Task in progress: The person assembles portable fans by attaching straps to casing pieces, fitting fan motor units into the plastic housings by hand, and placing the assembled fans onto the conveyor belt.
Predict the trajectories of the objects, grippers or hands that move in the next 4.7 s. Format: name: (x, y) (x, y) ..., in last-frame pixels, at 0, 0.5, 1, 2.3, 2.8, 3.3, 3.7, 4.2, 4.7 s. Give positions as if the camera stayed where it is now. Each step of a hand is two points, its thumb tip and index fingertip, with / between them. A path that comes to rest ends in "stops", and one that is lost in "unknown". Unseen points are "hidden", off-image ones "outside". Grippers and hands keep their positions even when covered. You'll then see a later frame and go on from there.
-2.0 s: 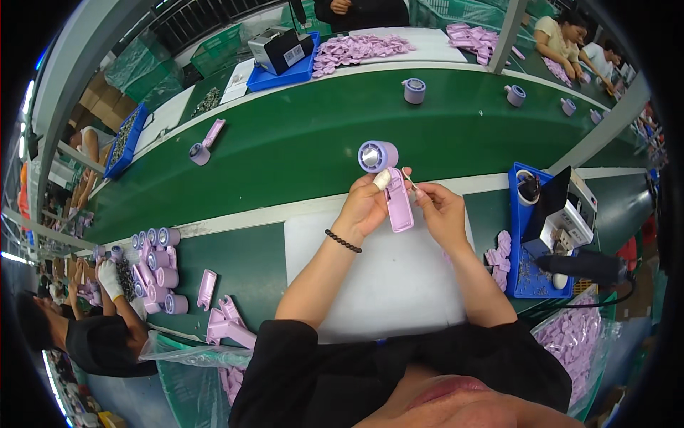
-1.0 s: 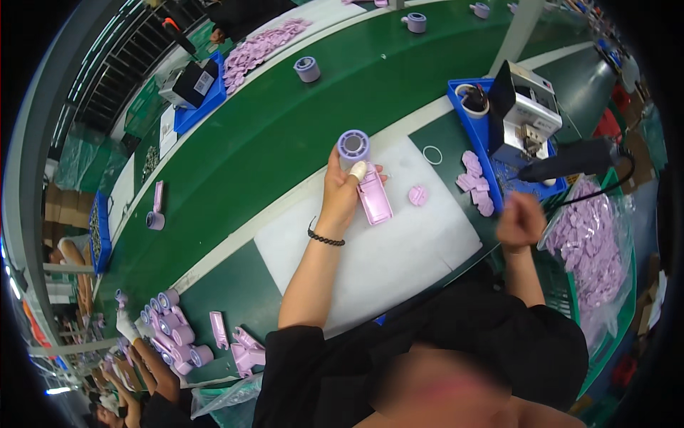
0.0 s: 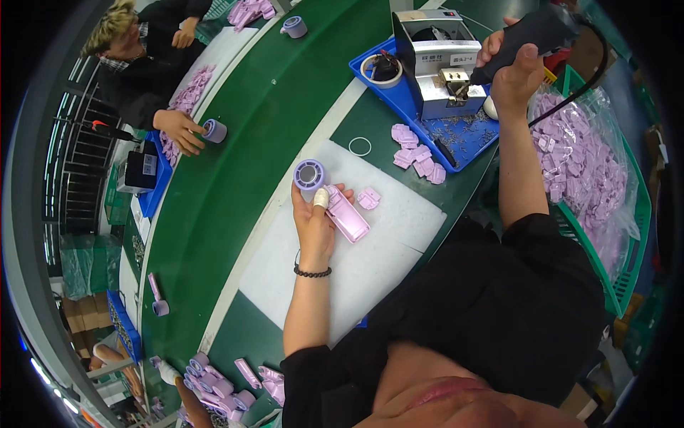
purple fan with pink handle: (330, 200) (340, 199) (326, 204) (302, 214) (296, 223) (274, 215) (236, 224) (182, 208) (176, 251)
black electric screwdriver: (524, 45) (460, 47) (433, 86) (359, 141) (358, 148) (473, 93) stops
purple fan motor head: (295, 27) (295, 27) (295, 27) (295, 27) (295, 27) (295, 27) (295, 27) (295, 27) (281, 92)
left hand: (323, 193)/(304, 174) (329, 192)/(316, 170) (330, 196)/(307, 173) (339, 197)/(314, 166) (334, 194)/(313, 165) (304, 188)/(281, 173) (271, 188)/(253, 183) (253, 199)/(226, 197) (283, 176)/(272, 164)
right hand: (534, 46)/(501, 17) (452, 16)/(443, 28) (490, 86)/(412, 54) (409, 163)/(321, 145) (361, 194)/(306, 171) (377, 152)/(385, 140) (309, 211)/(322, 218) (222, 183)/(233, 189) (261, 55)/(262, 46)

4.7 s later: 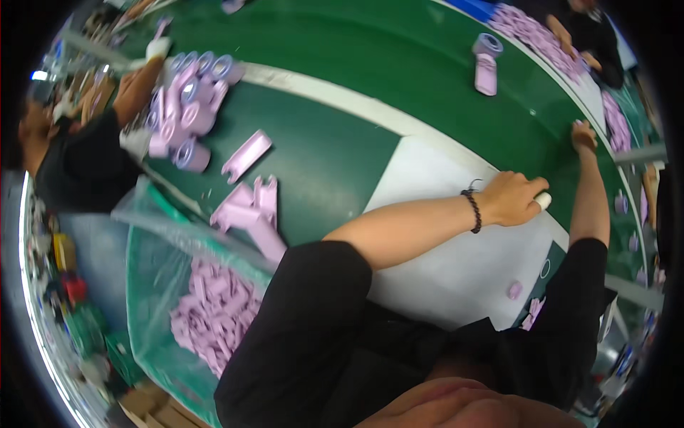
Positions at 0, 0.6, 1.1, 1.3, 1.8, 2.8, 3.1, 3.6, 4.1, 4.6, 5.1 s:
purple fan motor head: (571, 169) (537, 226) (476, 282) (471, 283) (471, 283) (551, 263) (535, 248) (547, 260) (536, 257) stops
pink handle casing: (247, 156) (247, 156) (247, 156) (247, 156) (272, 113) (507, 257) (498, 263) (515, 263) (492, 270) (491, 272) (485, 275)
left hand: (532, 198)/(538, 183) (518, 173)/(523, 170) (382, 112)/(402, 89) (198, 181)/(219, 138) (263, 118)/(273, 93) (502, 260)/(509, 261) (494, 270)/(502, 268) (491, 285)/(505, 275) (442, 407)/(433, 417) (447, 381)/(411, 378) (420, 400)/(403, 411)
right hand: (573, 123)/(579, 123) (517, 245)/(554, 204) (463, 304)/(477, 271) (461, 301)/(475, 268) (457, 298)/(477, 264) (540, 270)/(570, 255) (521, 263)/(554, 238) (531, 263)/(568, 255) (524, 263)/(560, 249) (515, 265)/(553, 250) (513, 263)/(553, 249)

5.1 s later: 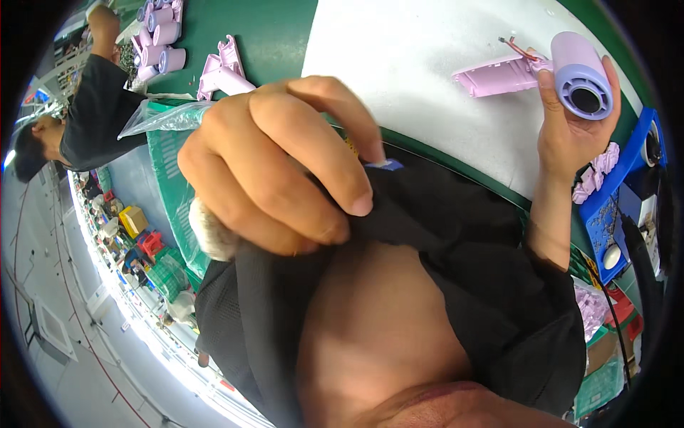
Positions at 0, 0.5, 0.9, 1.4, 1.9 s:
purple fan motor head: (580, 77) (571, 91) (598, 77) (584, 76) (563, 78)
pink handle casing: (497, 78) (490, 91) (515, 69) (510, 81) (495, 88)
left hand: (294, 228)/(299, 254) (284, 279)/(393, 233) (242, 348)/(343, 288) (273, 311)/(386, 257) (305, 307)/(451, 250)
right hand: (539, 65)/(599, 59) (535, 93)/(588, 73) (562, 73)/(613, 67) (550, 75)/(598, 60) (531, 84)/(578, 58)

